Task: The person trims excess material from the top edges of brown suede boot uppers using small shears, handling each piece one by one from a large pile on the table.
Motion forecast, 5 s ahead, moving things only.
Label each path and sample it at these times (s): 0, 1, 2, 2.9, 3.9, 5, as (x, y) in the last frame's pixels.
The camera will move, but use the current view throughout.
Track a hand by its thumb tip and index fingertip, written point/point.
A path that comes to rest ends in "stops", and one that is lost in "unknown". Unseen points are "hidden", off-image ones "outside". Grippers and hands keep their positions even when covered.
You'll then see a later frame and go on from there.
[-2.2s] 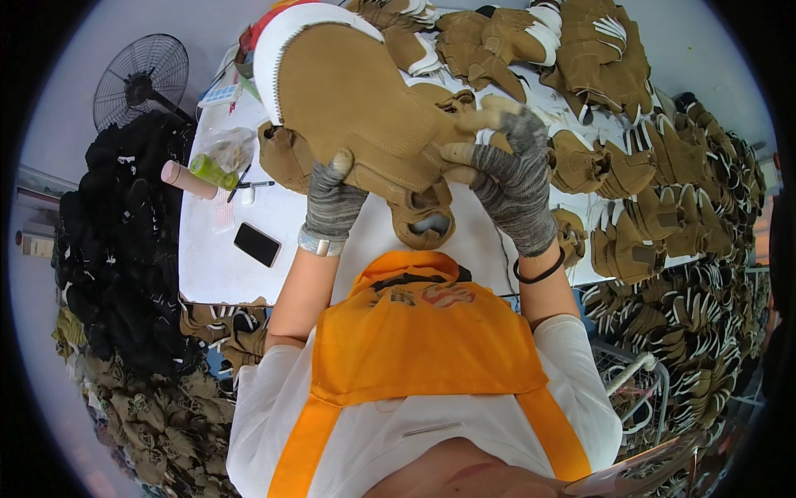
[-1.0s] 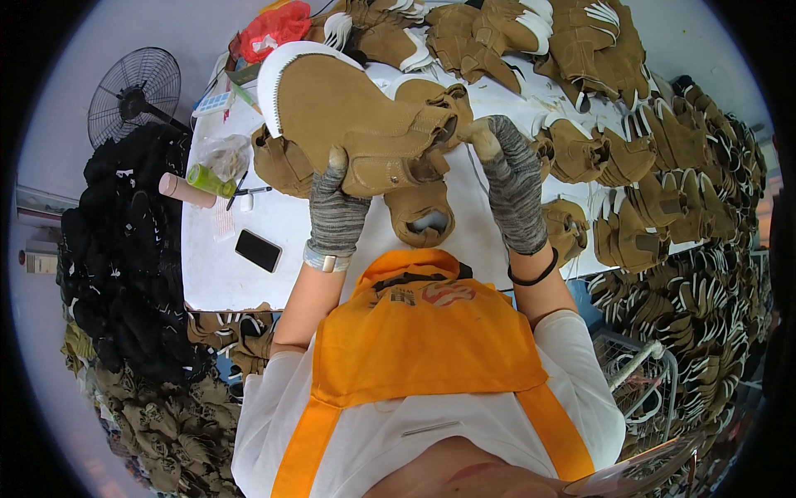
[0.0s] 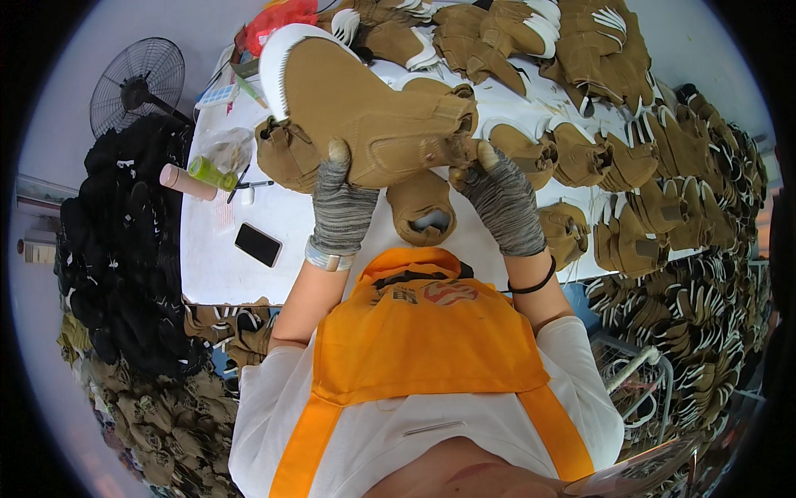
brown suede boot upper: (367, 112) (392, 132) (383, 150) (379, 155) (370, 158) (393, 240)
left hand: (332, 147)/(352, 120) (343, 144)/(377, 123) (324, 162)/(370, 134) (328, 173)/(372, 144) (319, 180)/(364, 147) (411, 212)/(401, 205)
right hand: (489, 140)/(464, 149) (490, 149)/(477, 159) (447, 176)/(436, 164) (456, 168)/(471, 153) (459, 170)/(462, 148) (482, 214)/(476, 202)

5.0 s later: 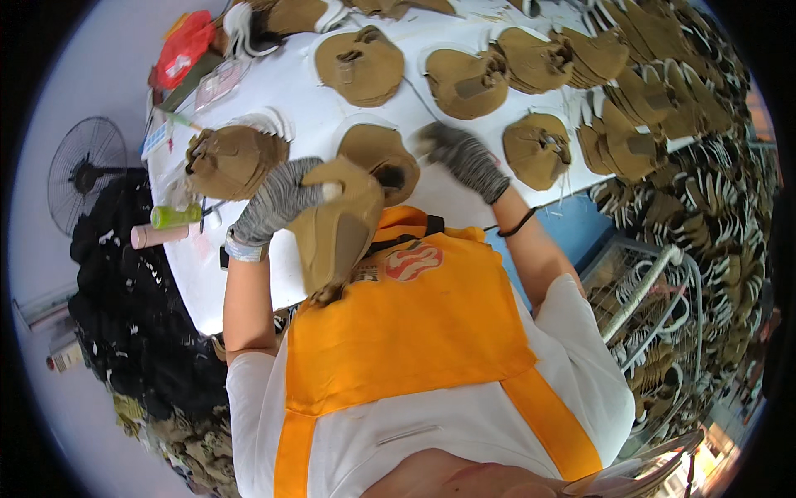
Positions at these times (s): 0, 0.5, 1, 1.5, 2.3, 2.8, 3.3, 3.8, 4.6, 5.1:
brown suede boot upper: (336, 224) (320, 235) (324, 246) (327, 259) (333, 255) (331, 253) (332, 254) (327, 261) (326, 261) (321, 266)
small pink-handled shears: hidden hidden (372, 195) (331, 218) (335, 221) (331, 224) (345, 216) (354, 261) (338, 262) (343, 263)
left hand: (342, 190)/(337, 182) (302, 194)/(298, 168) (305, 194)/(316, 155) (309, 197)/(323, 167) (317, 194)/(340, 176) (312, 190)/(335, 173) (325, 202)/(338, 172) (321, 207)/(337, 176) (309, 195)/(319, 171) (311, 195)/(321, 172)
right hand: (436, 158)/(426, 146) (485, 144)/(487, 140) (390, 200)/(382, 189) (349, 237)/(350, 216) (348, 229)/(360, 210) (353, 219)/(339, 204) (356, 215)/(331, 201) (350, 232)/(318, 215) (349, 240)/(325, 223) (344, 235)/(312, 223)

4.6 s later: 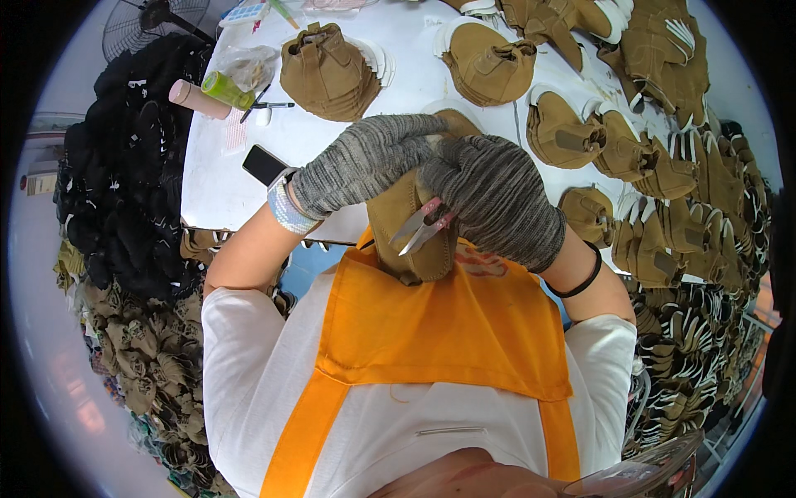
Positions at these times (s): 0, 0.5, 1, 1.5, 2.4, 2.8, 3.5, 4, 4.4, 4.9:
brown suede boot upper: (407, 218) (405, 220) (430, 195) (428, 190) (411, 188) (399, 188) (421, 206) (423, 205) (420, 200) (413, 197)
small pink-handled shears: (420, 225) (438, 230) (568, 172) (546, 197) (540, 163) (477, 186) (480, 192) (490, 191) (530, 181) (451, 187)
left hand: (431, 149)/(443, 133) (436, 150)/(444, 134) (442, 134)/(461, 122) (434, 163)/(438, 112) (406, 161)/(399, 114) (400, 149)/(386, 122) (439, 192)/(437, 141) (449, 183)/(445, 146) (436, 169)/(438, 143) (427, 159)/(432, 143)
right hand: (441, 211)/(430, 182) (450, 205)/(432, 176) (521, 154)/(531, 137) (543, 202)/(548, 201) (530, 173)/(518, 168) (453, 205)/(449, 177) (456, 221)/(463, 199) (459, 209)/(470, 194) (490, 190)/(484, 177) (454, 215)/(462, 192)

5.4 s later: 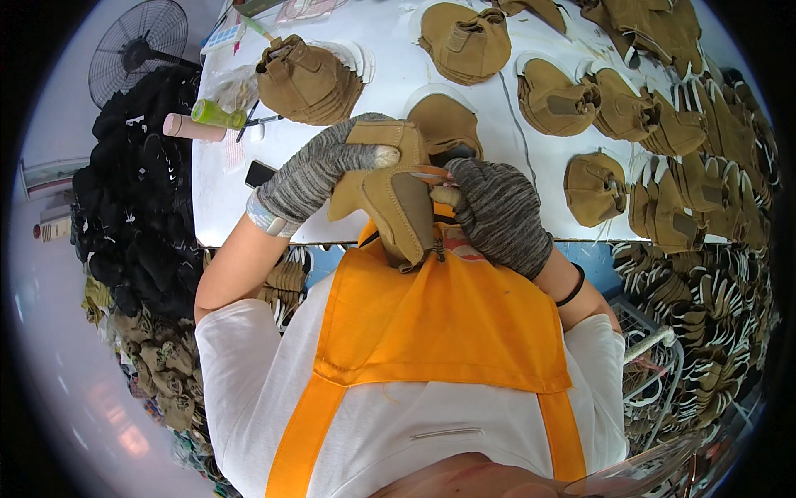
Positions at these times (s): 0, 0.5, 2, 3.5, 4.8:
brown suede boot upper: (388, 193) (392, 192) (175, 412) (447, 139) (464, 125)
small pink-handled shears: (432, 174) (432, 174) hidden hidden (532, 180)
left hand: (389, 152)/(402, 133) (393, 157)/(403, 129) (335, 84)/(327, 73) (412, 129)/(415, 128) (461, 166)/(459, 131)
right hand: (439, 200)/(451, 175) (437, 198)/(449, 177) (489, 118)/(463, 101) (486, 139)/(481, 148) (474, 49)/(479, 24)

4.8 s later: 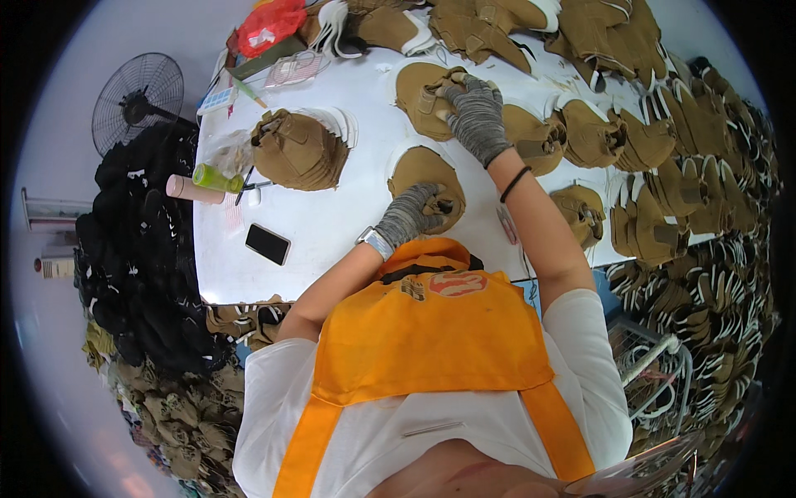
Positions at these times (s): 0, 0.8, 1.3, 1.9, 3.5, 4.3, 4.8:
brown suede boot upper: (430, 98) (374, 100) (345, 154) (331, 158) (383, 142) (387, 166) (385, 172)
left hand: (443, 221)/(438, 188) (372, 164)/(372, 124) (420, 193)/(408, 154) (422, 201)/(407, 161) (383, 175)/(372, 141) (318, 162)/(351, 132) (341, 183)/(358, 150)
right hand: (443, 109)/(445, 85) (459, 124)/(465, 98) (477, 137)/(474, 127) (523, 157)/(535, 135) (473, 172)/(443, 158) (484, 165)/(491, 124) (448, 160)/(431, 136)

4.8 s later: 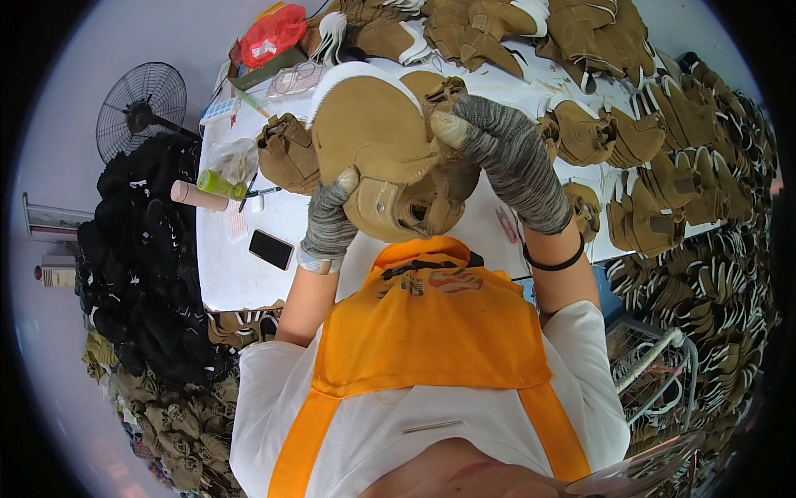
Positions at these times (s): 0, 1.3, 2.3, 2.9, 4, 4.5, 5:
brown suede boot upper: (388, 156) (367, 133) (371, 135) (426, 173) (424, 186) (426, 194) (422, 178)
left hand: (346, 174)/(361, 146) (313, 160)/(341, 131) (340, 157)/(360, 131) (362, 135)/(369, 116) (389, 190)/(397, 197) (400, 200)/(398, 213) (443, 219)/(429, 187)
right hand: (445, 146)/(429, 124) (466, 159)/(439, 154) (489, 130)/(463, 131) (489, 148)/(484, 125) (464, 177)/(457, 193) (463, 214)/(461, 194) (444, 179)/(439, 172)

